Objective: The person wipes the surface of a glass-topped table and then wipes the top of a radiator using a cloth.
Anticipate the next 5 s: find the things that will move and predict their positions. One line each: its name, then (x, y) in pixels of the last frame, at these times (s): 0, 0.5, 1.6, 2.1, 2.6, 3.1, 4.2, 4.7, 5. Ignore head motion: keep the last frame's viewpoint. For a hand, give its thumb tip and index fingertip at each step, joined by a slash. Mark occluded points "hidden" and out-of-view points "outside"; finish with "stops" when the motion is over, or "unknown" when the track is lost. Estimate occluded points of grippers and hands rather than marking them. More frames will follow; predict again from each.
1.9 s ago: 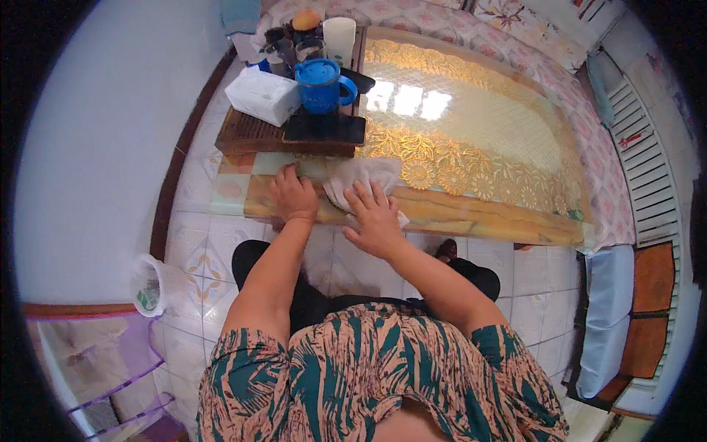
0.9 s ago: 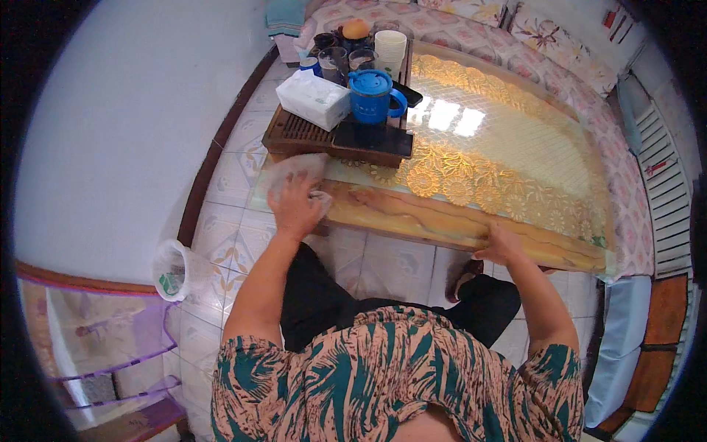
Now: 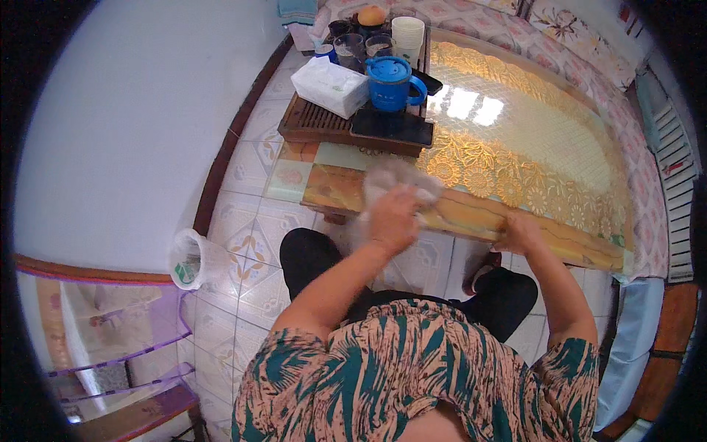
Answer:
pale pinkish-grey cloth: (398, 190) (439, 198) (443, 190) (441, 191) (442, 189) (442, 190) (443, 190) (443, 191) hidden
left hand: (416, 217)/(421, 200) (379, 197)/(369, 170) (288, 174)/(287, 159) (274, 182)/(274, 174) (266, 193)/(268, 191) (273, 187)/(274, 190) stops
right hand: (495, 249)/(507, 231) (496, 251)/(507, 227) (414, 197)/(434, 169) stops

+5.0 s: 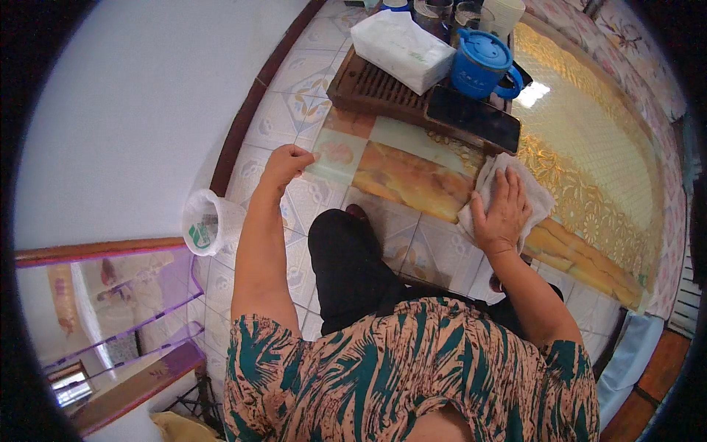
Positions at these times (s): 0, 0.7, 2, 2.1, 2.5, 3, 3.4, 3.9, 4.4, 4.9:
pale pinkish-grey cloth: hidden hidden (507, 198) (507, 198) (508, 199) (507, 196) (460, 196) (428, 184) (278, 159) (352, 143)
left hand: (314, 160)/(310, 159) (311, 162)/(309, 158) (308, 161)/(309, 159) (305, 163)/(308, 157) (338, 171)/(336, 164) (336, 165)/(333, 147) (464, 228)/(457, 179) (409, 213)/(429, 187) (271, 177)/(266, 158) (378, 165)/(359, 136)

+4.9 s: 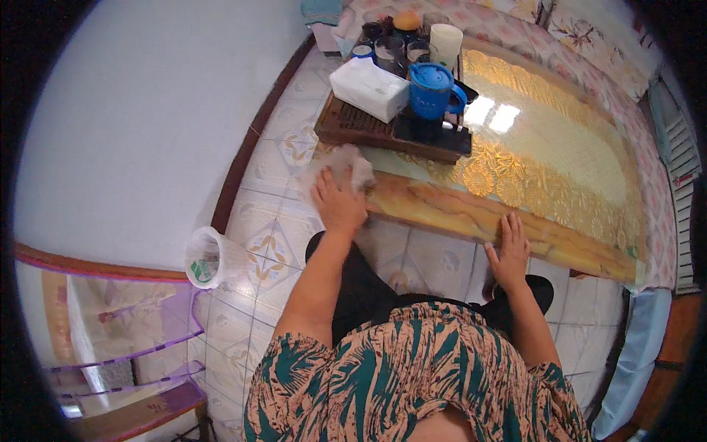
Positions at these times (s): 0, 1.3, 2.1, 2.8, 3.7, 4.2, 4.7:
pale pinkish-grey cloth: (337, 175) (427, 189) (452, 197) (474, 201) (489, 197) (575, 225) (581, 229)
left hand: (361, 191)/(342, 167) (435, 214)/(436, 188) (467, 219)/(461, 191) (452, 212)/(455, 190) (408, 185)/(401, 166) stops
right hand: (489, 245)/(505, 216) (484, 245)/(502, 216) (481, 243)/(499, 216) (490, 214)/(499, 205) (482, 199)/(490, 176) (569, 227)/(580, 214) (566, 227)/(580, 212)

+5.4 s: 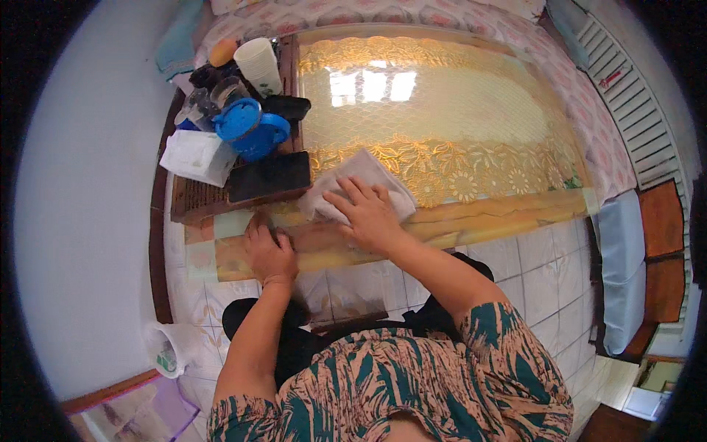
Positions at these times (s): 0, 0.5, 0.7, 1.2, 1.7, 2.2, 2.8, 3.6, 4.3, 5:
pale pinkish-grey cloth: (359, 190) (511, 180) (506, 196) (431, 205) (500, 196) (499, 193) (493, 213) (494, 200) (491, 191) (533, 183)
left hand: (278, 234)/(263, 215) (273, 236)/(260, 220) (274, 234)/(261, 217) (271, 231)/(257, 213) (270, 235)/(257, 220) (352, 313)/(353, 307) (375, 328)/(371, 328) (420, 333)/(415, 333) (416, 200)/(407, 181) (411, 203)/(397, 183)
right hand: (343, 228)/(330, 195) (488, 177)/(500, 158) (484, 202)/(494, 178) (419, 233)/(416, 203) (480, 204)/(492, 179) (480, 213)/(489, 181) (485, 245)/(488, 214) (483, 230)/(486, 194) (476, 219)/(483, 185) (514, 198)/(523, 175)

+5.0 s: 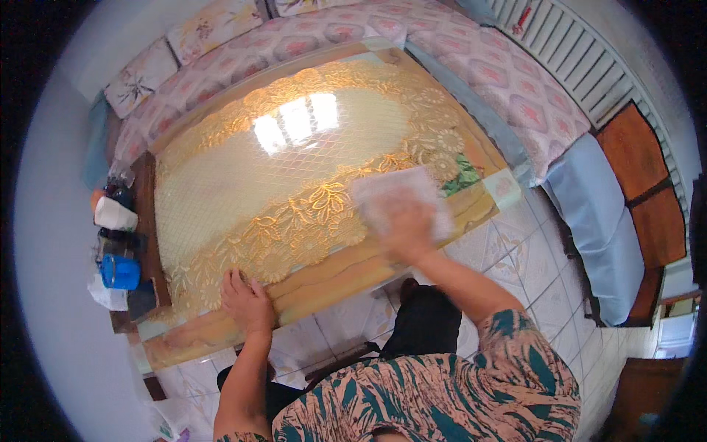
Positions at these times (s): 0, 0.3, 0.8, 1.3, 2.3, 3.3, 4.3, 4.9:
pale pinkish-grey cloth: (400, 203) (316, 222) (493, 174) (309, 229) (454, 176) (386, 222) (263, 275) (191, 257)
left hand: (255, 282)/(235, 270) (249, 282)/(232, 269) (249, 286)/(234, 272) (249, 285)/(233, 270) (255, 288)/(236, 273) (258, 274)/(236, 265) (288, 292)/(268, 263) (215, 241)/(188, 235)
right hand: (377, 233)/(383, 200) (311, 259)/(298, 227) (471, 183)/(482, 161) (307, 271)/(286, 237) (434, 192)/(443, 163) (352, 240)/(367, 210) (379, 234)/(386, 203) (386, 247)/(388, 207)

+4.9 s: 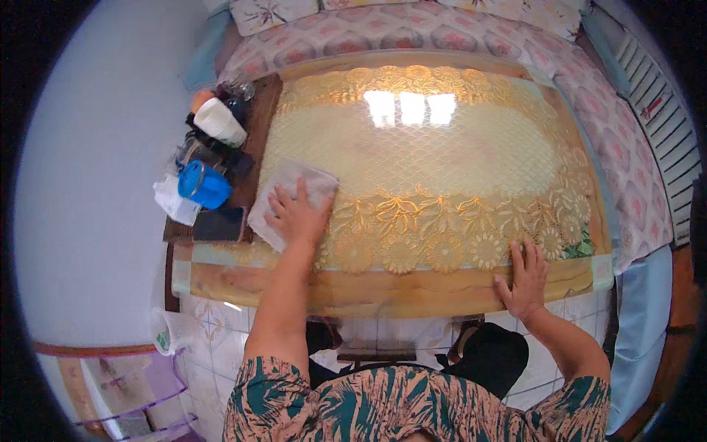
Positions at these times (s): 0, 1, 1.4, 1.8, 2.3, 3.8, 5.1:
pale pinkish-grey cloth: (293, 203) (503, 160) (322, 146) (362, 184) (503, 206) (584, 204) (465, 143)
left hand: (328, 199)/(298, 180) (526, 183)/(528, 161) (342, 148)/(330, 131) (388, 194)/(377, 171) (474, 194)/(463, 168) (441, 196)/(429, 176) (418, 257)/(412, 226)
right hand: (496, 280)/(515, 244) (493, 288)/(511, 252) (494, 285)/(512, 248) (492, 280)/(511, 246) (497, 277)/(522, 247) (576, 224)/(584, 207) (456, 170)/(465, 140)

